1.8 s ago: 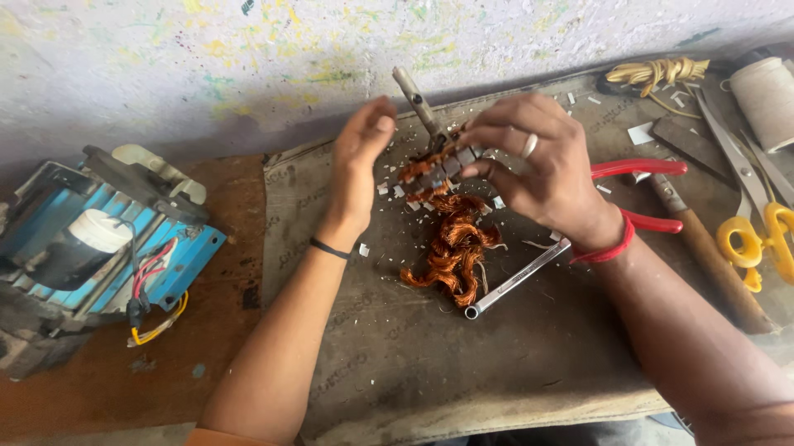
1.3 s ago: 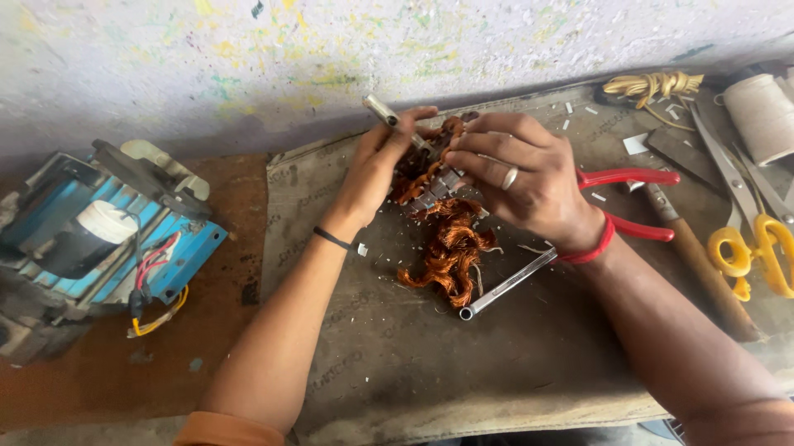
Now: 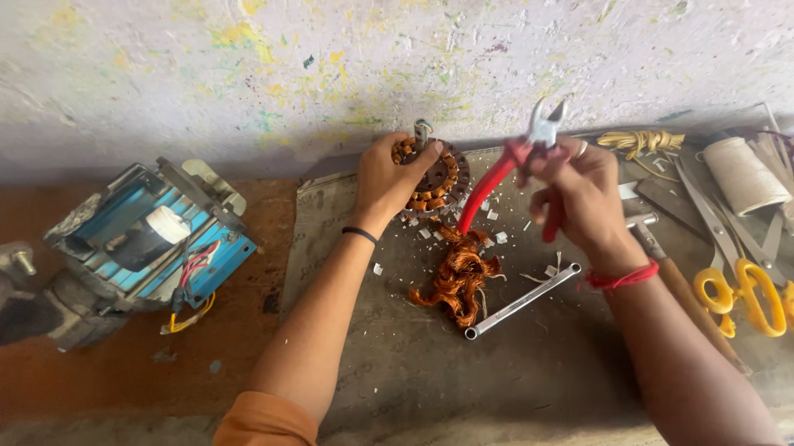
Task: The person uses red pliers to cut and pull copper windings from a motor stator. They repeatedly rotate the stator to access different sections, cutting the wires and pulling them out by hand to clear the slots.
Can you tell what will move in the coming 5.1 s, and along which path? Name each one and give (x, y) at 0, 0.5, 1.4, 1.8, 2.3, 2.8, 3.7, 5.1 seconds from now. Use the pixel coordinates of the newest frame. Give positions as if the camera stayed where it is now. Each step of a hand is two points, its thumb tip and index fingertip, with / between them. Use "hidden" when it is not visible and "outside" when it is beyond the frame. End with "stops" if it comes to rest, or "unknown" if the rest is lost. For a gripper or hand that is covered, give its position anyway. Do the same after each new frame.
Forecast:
round motor stator with shaft: (429, 173) (426, 166) (397, 146) (402, 143) (403, 138) (405, 143) (393, 140) (407, 143)
red-handled cutting pliers: (528, 161) (516, 185) (466, 223) (469, 229) (468, 225) (463, 222) (450, 228) (462, 234)
copper winding bundle: hidden hidden hidden hidden hidden (433, 168) (425, 159) (433, 186)
left hand: (439, 147)/(409, 140) (436, 137)/(406, 133) (400, 132)/(372, 107) (410, 140)/(380, 103) (392, 121)/(369, 103) (398, 119)/(371, 108) (375, 115)/(355, 116) (411, 123)/(368, 115)
right hand: (538, 162)/(529, 159) (526, 206)/(495, 166) (506, 254)/(452, 206) (503, 255)/(454, 203) (489, 258)/(456, 183) (486, 249)/(451, 178) (490, 253)/(427, 207) (478, 255)/(454, 216)

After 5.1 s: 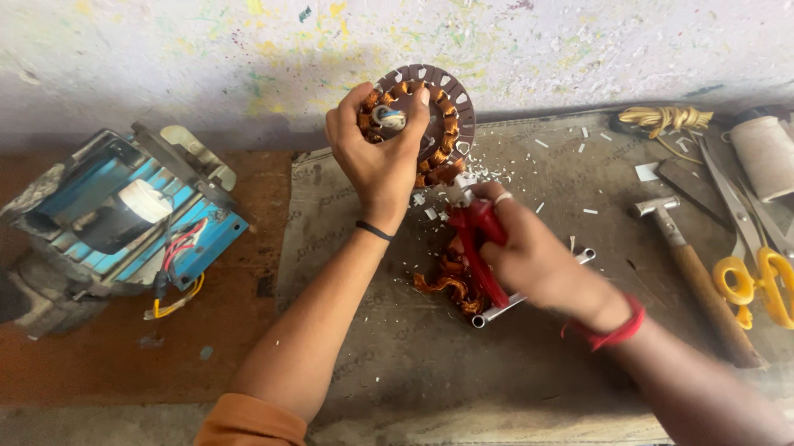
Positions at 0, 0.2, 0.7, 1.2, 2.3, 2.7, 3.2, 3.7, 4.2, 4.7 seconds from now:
round motor stator with shaft: (419, 121) (420, 123) (425, 121) (400, 124) (430, 147) (428, 146) (431, 148) stops
red-handled cutting pliers: (479, 225) (466, 216) (487, 227) (496, 250) (605, 233) (605, 233) (605, 233) (605, 233) (605, 233) hidden
copper winding bundle: (447, 171) (435, 178) (439, 180) (444, 217) hidden hidden hidden hidden hidden hidden
left hand: (425, 99)/(377, 89) (424, 99)/(378, 93) (421, 101)/(384, 83) (406, 97)/(363, 92) (447, 122)/(411, 103) (447, 126)/(411, 109) (447, 126)/(413, 107) (461, 137)/(424, 97) (462, 137)/(425, 95) (457, 127)/(410, 102)
right hand: (493, 248)/(468, 204) (490, 243)/(470, 186) (500, 254)/(457, 193) (505, 264)/(455, 211) (513, 182)/(513, 157) (460, 177)/(464, 165) (482, 188)/(473, 172) (479, 203)/(467, 184) (477, 193)/(473, 175) (523, 199)/(507, 188)

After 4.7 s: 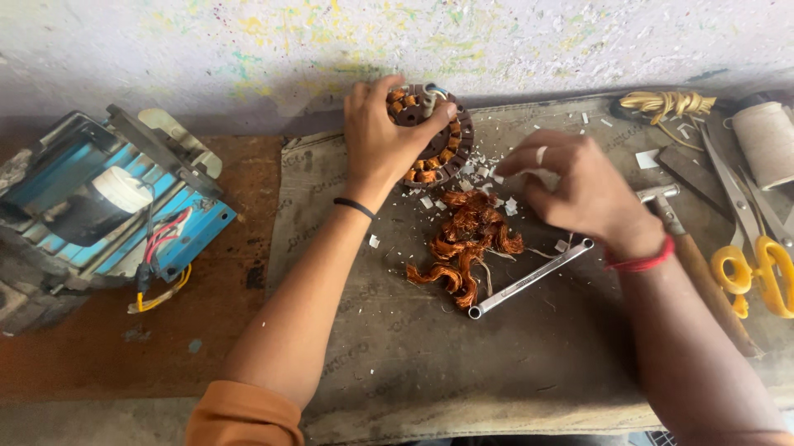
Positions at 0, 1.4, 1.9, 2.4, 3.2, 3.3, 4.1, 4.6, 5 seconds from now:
round motor stator with shaft: (428, 136) (405, 109) (404, 103) (409, 98) (417, 97) (409, 92) (412, 98) (396, 92) (405, 92)
red-handled cutting pliers: hidden (544, 149) (494, 199) (496, 196) (496, 203) (494, 195) (475, 194) (470, 199) (470, 202)
copper winding bundle: hidden hidden hidden hidden hidden hidden (441, 128) (431, 115) (432, 133)
left hand: (450, 112)/(402, 87) (408, 89)/(366, 77) (411, 88)/(366, 65) (417, 92)/(366, 55) (426, 102)/(381, 45) (417, 89)/(374, 48) (408, 78)/(389, 70) (382, 68)/(363, 76) (403, 73)/(370, 67)
right hand: (518, 186)/(502, 175) (556, 195)/(509, 157) (530, 231)/(482, 213) (533, 224)/(479, 196) (531, 233)/(484, 212) (520, 232)/(484, 217) (501, 225)/(488, 176) (517, 230)/(440, 200) (491, 232)/(463, 198)

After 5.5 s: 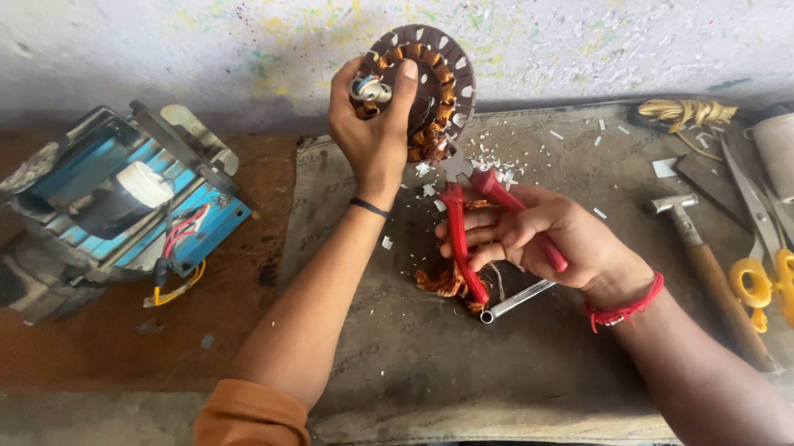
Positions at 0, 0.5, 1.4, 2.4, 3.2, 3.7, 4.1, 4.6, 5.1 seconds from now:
round motor stator with shaft: (418, 89) (425, 87) (418, 105) (432, 123) (438, 125) (439, 127) (442, 131) stops
red-handled cutting pliers: (478, 204) (474, 202) (493, 252) (618, 198) (631, 203) stops
copper winding bundle: (433, 147) (433, 158) (420, 232) hidden hidden hidden hidden hidden hidden
left hand: (407, 72)/(376, 61) (425, 74)/(383, 61) (429, 80)/(379, 74) (452, 103)/(408, 87) (460, 109)/(413, 82) (461, 107)/(414, 89) (463, 114)/(412, 88) (476, 118)/(403, 109) (468, 114)/(393, 110)
right hand: (513, 241)/(456, 194) (496, 228)/(475, 164) (508, 268)/(455, 210) (627, 185)/(623, 158) (475, 164)/(477, 154) (526, 168)/(513, 162) (485, 181)/(483, 164) (480, 169)/(480, 158) (494, 159)/(490, 161)

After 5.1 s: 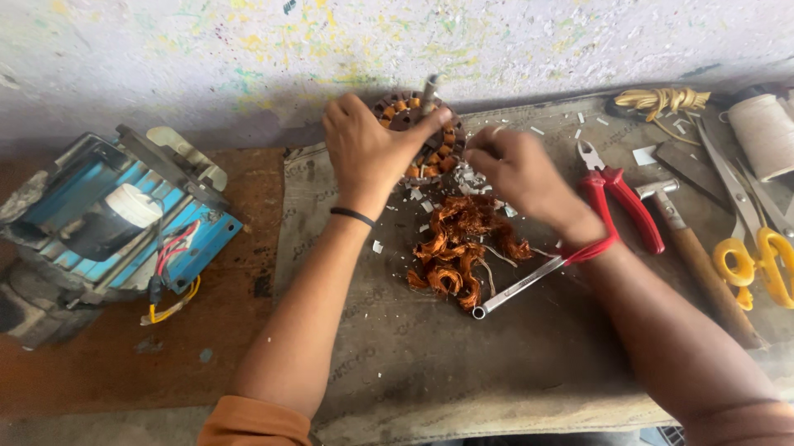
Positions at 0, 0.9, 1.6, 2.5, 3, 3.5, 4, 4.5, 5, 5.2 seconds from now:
round motor stator with shaft: (418, 139) (417, 135) (408, 132) (411, 139) (410, 139) (410, 140) (392, 101) (396, 101) (391, 106) (384, 102)
red-handled cutting pliers: (608, 192) (602, 191) (503, 114) (490, 209) (484, 210) (481, 212) (470, 201) (471, 202) (462, 205) (460, 215)
left hand: (444, 117)/(372, 117) (425, 121)/(383, 100) (420, 118)/(384, 103) (411, 123)/(387, 100) (411, 127)/(384, 98) (412, 129)/(385, 97) (394, 102)/(360, 62) (387, 104)/(358, 56) (380, 99)/(355, 71) (367, 94)/(347, 72)
right hand: (472, 158)/(469, 160) (585, 205)/(615, 186) (530, 115)/(495, 104) (534, 236)/(468, 172) (523, 235)/(464, 176) (520, 235)/(463, 176) (495, 234)/(448, 149) (499, 242)/(446, 151) (485, 234)/(448, 149) (498, 244)/(442, 158)

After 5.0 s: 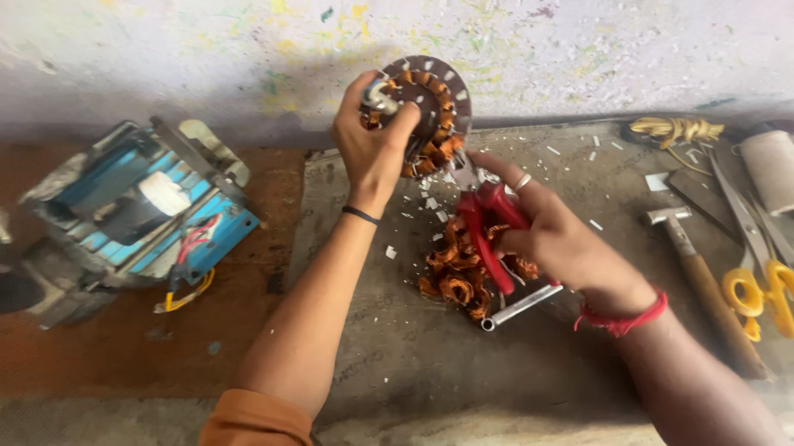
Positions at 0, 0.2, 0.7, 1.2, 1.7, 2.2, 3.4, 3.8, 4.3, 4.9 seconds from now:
round motor stator with shaft: (419, 113) (413, 108) (421, 112) (421, 105) (421, 111) (409, 119) (433, 136) (439, 136) stops
red-handled cutting pliers: (488, 213) (485, 222) (481, 208) (475, 219) (444, 209) (518, 275) (626, 223) stops
copper winding bundle: (445, 149) (444, 134) (459, 148) (434, 164) (419, 182) (462, 241) hidden hidden hidden hidden
left hand: (410, 105)/(387, 76) (398, 99)/(380, 77) (416, 111)/(386, 78) (411, 108)/(373, 65) (429, 117)/(376, 70) (412, 108)/(366, 81) (442, 126)/(399, 89) (451, 136)/(409, 88) (455, 138)/(413, 88) (462, 139)/(415, 89)
right hand: (505, 243)/(474, 158) (518, 253)/(467, 166) (494, 237)/(458, 201) (492, 252)/(460, 184) (476, 246)/(454, 192) (538, 290)/(485, 234) (502, 174)/(499, 162) (474, 175)/(473, 164) (473, 176)/(485, 160) (480, 177)/(484, 168)

